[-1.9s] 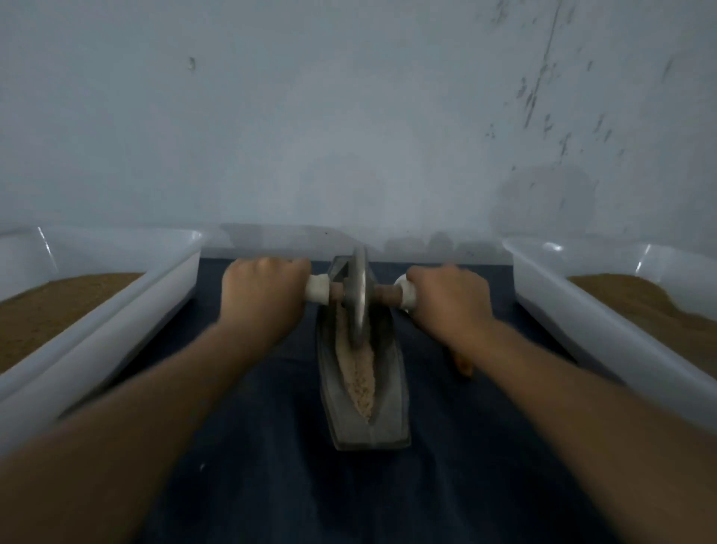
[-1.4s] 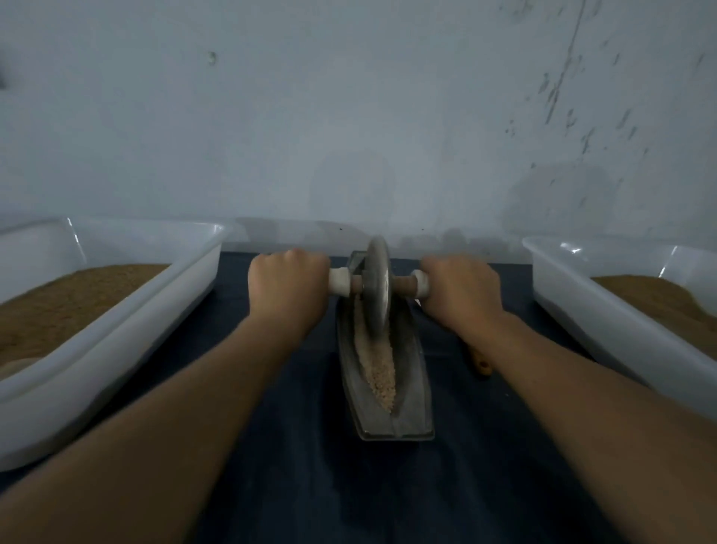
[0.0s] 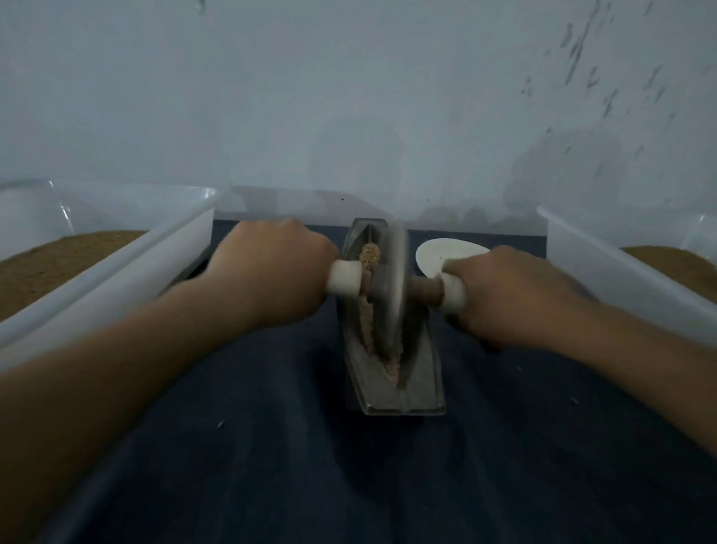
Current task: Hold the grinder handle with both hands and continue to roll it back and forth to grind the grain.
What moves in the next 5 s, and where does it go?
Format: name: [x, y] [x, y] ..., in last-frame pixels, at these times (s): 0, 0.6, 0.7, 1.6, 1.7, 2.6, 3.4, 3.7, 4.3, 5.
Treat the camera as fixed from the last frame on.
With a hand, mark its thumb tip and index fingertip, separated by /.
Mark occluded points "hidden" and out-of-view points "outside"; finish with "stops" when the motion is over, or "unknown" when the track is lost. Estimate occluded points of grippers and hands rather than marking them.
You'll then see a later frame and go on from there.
metal grinding wheel with wooden handles: [392, 286] [385, 272] [378, 251] [381, 280] [373, 251] [388, 289] [380, 258] [379, 256] [377, 245] [379, 259]
left hand: [313, 273]/[308, 270] [303, 258]/[301, 258] [309, 247]/[307, 244] [315, 269]/[314, 269] [321, 254]/[321, 252] [303, 274]/[307, 268] [321, 266]/[320, 260] [318, 259]/[315, 256] [323, 246]/[321, 242] [322, 263]/[322, 261]
right hand: [446, 296]/[446, 284] [445, 268]/[452, 267] [435, 254]/[440, 255] [444, 277]/[450, 275] [430, 252]/[428, 248] [456, 289]/[465, 283] [443, 268]/[450, 266] [442, 265]/[443, 260] [437, 253]/[436, 253] [448, 271]/[447, 268]

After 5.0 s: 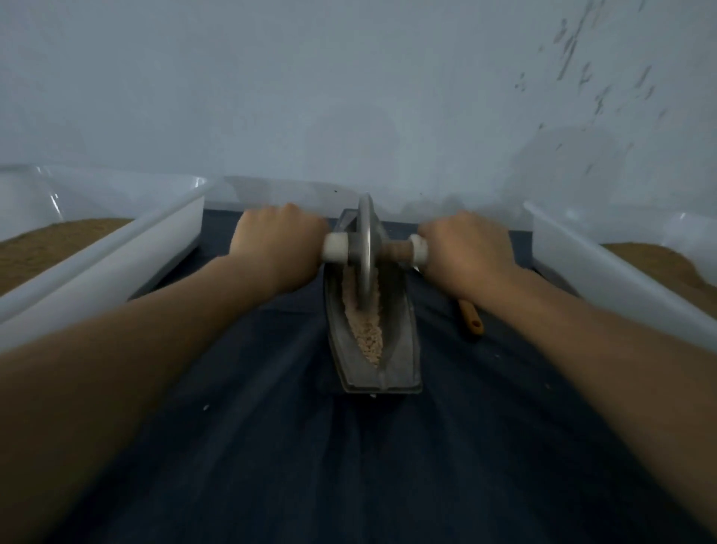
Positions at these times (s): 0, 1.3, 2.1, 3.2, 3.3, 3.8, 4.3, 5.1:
metal grinding wheel with wooden handles: [366, 250] [367, 265] [357, 250] [363, 244] [365, 275] [374, 265] [376, 254] [370, 262]
left hand: [310, 254]/[310, 252] [301, 265]/[296, 259] [292, 255]/[293, 256] [295, 252]/[295, 250] [283, 282]/[278, 277] [290, 263]/[291, 259] [304, 241]/[305, 237] [295, 262]/[296, 262]
right hand: [434, 264]/[433, 260] [437, 272]/[443, 267] [430, 251]/[426, 246] [428, 254]/[429, 250] [443, 274]/[452, 271] [437, 275]/[439, 270] [425, 258]/[430, 258] [430, 266]/[430, 261]

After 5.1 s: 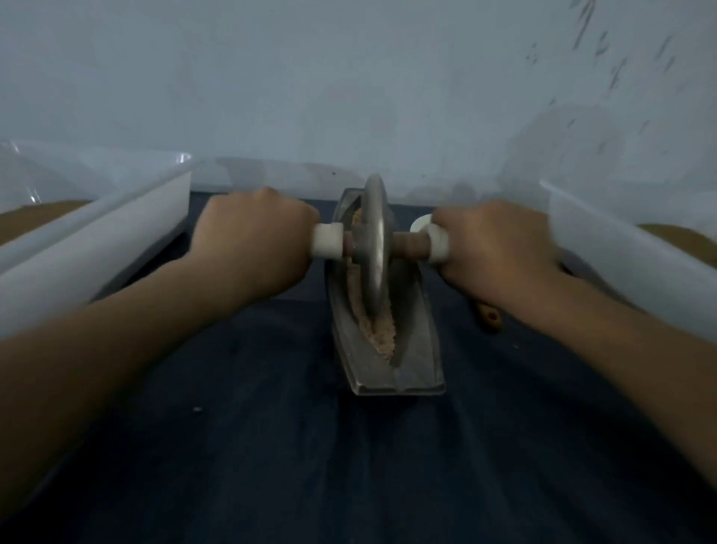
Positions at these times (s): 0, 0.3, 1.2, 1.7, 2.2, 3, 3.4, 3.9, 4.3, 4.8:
metal grinding wheel with wooden handles: [375, 243] [372, 230] [370, 212] [365, 218] [369, 222] [378, 246] [367, 208] [368, 210] [383, 253] [383, 260]
left hand: [292, 244]/[293, 244] [299, 237]/[298, 234] [313, 213]/[309, 207] [310, 221]/[305, 221] [308, 219]/[301, 219] [297, 242]/[289, 238] [306, 207]/[303, 204] [306, 210]/[304, 208] [297, 241]/[293, 239] [296, 257]/[283, 248]
right hand: [442, 247]/[442, 241] [441, 243]/[446, 239] [424, 215]/[422, 209] [431, 218]/[428, 213] [431, 227]/[432, 223] [431, 244]/[459, 251] [432, 214]/[433, 212] [434, 221]/[432, 222] [448, 262]/[462, 258] [461, 263]/[480, 260]

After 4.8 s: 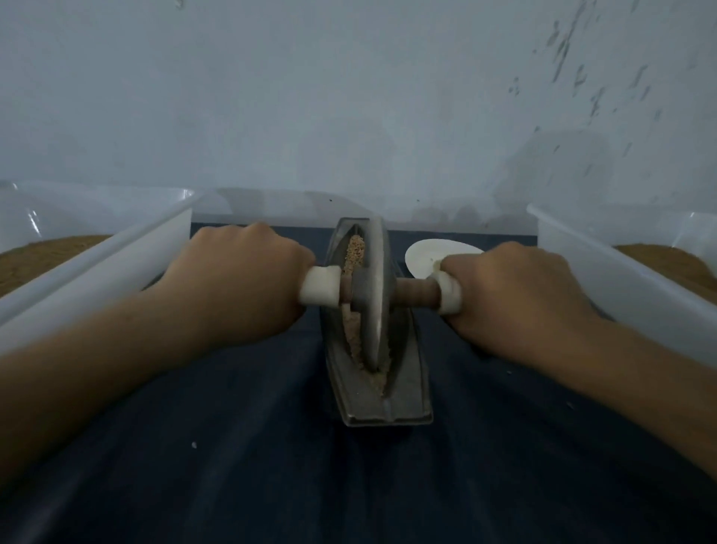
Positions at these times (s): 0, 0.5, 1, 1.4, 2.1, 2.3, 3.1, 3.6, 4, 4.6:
metal grinding wheel with wooden handles: [375, 290] [375, 293] [379, 295] [360, 253] [376, 290] [369, 263] [362, 272] [360, 267] [363, 241] [354, 245]
left hand: [292, 290]/[279, 282] [286, 288]/[275, 285] [290, 293]/[278, 287] [306, 260]/[302, 255] [294, 283]/[286, 278] [303, 249]/[300, 251] [293, 280]/[284, 277] [288, 275]/[283, 275] [297, 241]/[296, 237] [294, 256]/[294, 258]
right hand: [451, 292]/[469, 289] [448, 283]/[460, 282] [453, 294]/[472, 289] [421, 256]/[423, 257] [440, 293]/[459, 289] [422, 268]/[426, 266] [430, 275]/[440, 273] [425, 263]/[432, 265] [419, 245]/[418, 242] [419, 240]/[416, 238]

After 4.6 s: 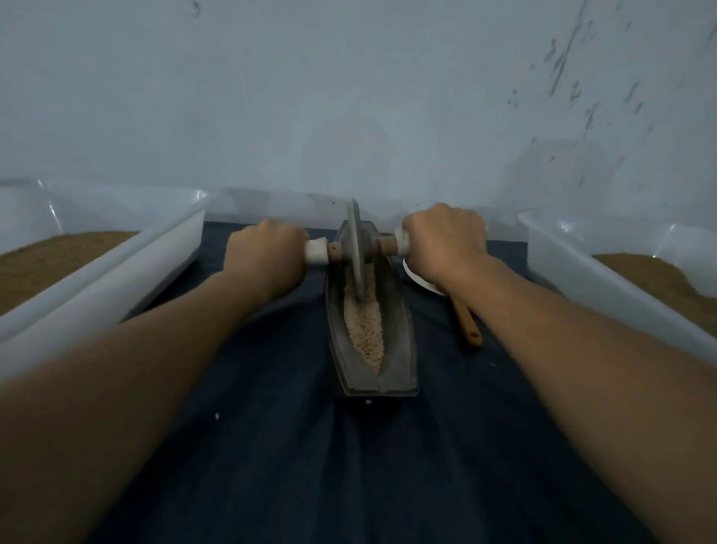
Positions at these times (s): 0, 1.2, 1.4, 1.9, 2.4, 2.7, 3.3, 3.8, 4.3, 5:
metal grinding wheel with wooden handles: [356, 248] [366, 268] [367, 288] [369, 288] [371, 288] [362, 244] [363, 247] [368, 251] [364, 268] [367, 246]
left hand: [299, 257]/[300, 259] [303, 266]/[301, 263] [290, 291]/[282, 288] [290, 287]/[287, 284] [289, 290]/[280, 287] [301, 245]/[299, 245] [302, 251]/[301, 251] [302, 246]/[302, 244] [301, 267]/[303, 264] [308, 239]/[308, 238]
right hand: [416, 246]/[414, 243] [428, 272]/[436, 273] [442, 293]/[454, 289] [441, 294]/[457, 287] [447, 287]/[460, 292] [424, 249]/[423, 248] [421, 256]/[425, 254] [420, 263]/[421, 261] [430, 267]/[431, 265] [419, 259]/[417, 259]

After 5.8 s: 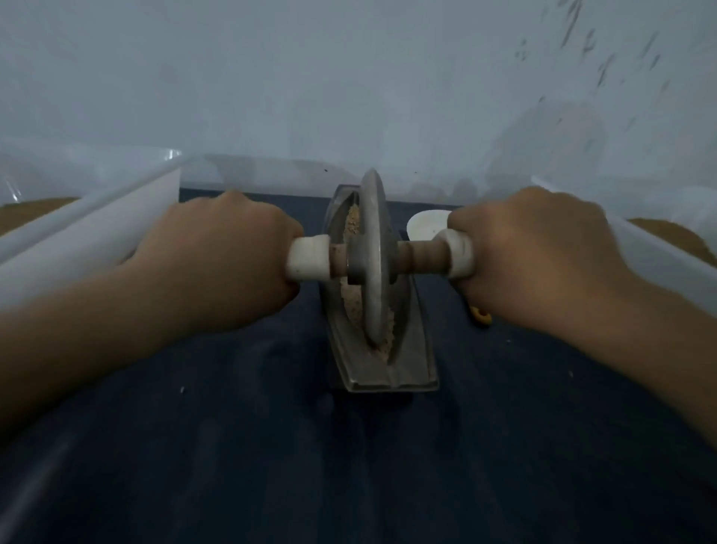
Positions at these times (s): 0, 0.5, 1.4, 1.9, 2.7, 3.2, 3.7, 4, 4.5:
metal grinding wheel with wooden handles: [373, 258] [361, 245] [359, 198] [361, 204] [373, 239] [369, 234] [351, 213] [369, 244] [384, 255]
left hand: [285, 269]/[271, 264] [288, 256]/[276, 256] [306, 204]/[309, 198] [311, 209]/[306, 205] [296, 231]/[302, 228] [275, 238]/[281, 234] [279, 234]/[281, 231] [275, 238]/[274, 242] [270, 248]/[265, 247]
right hand: [462, 260]/[478, 257] [444, 249]/[457, 245] [420, 208]/[415, 201] [417, 216]/[415, 212] [435, 262]/[434, 254] [430, 238]/[439, 237] [433, 218]/[429, 217] [439, 249]/[443, 247] [452, 260]/[459, 257]

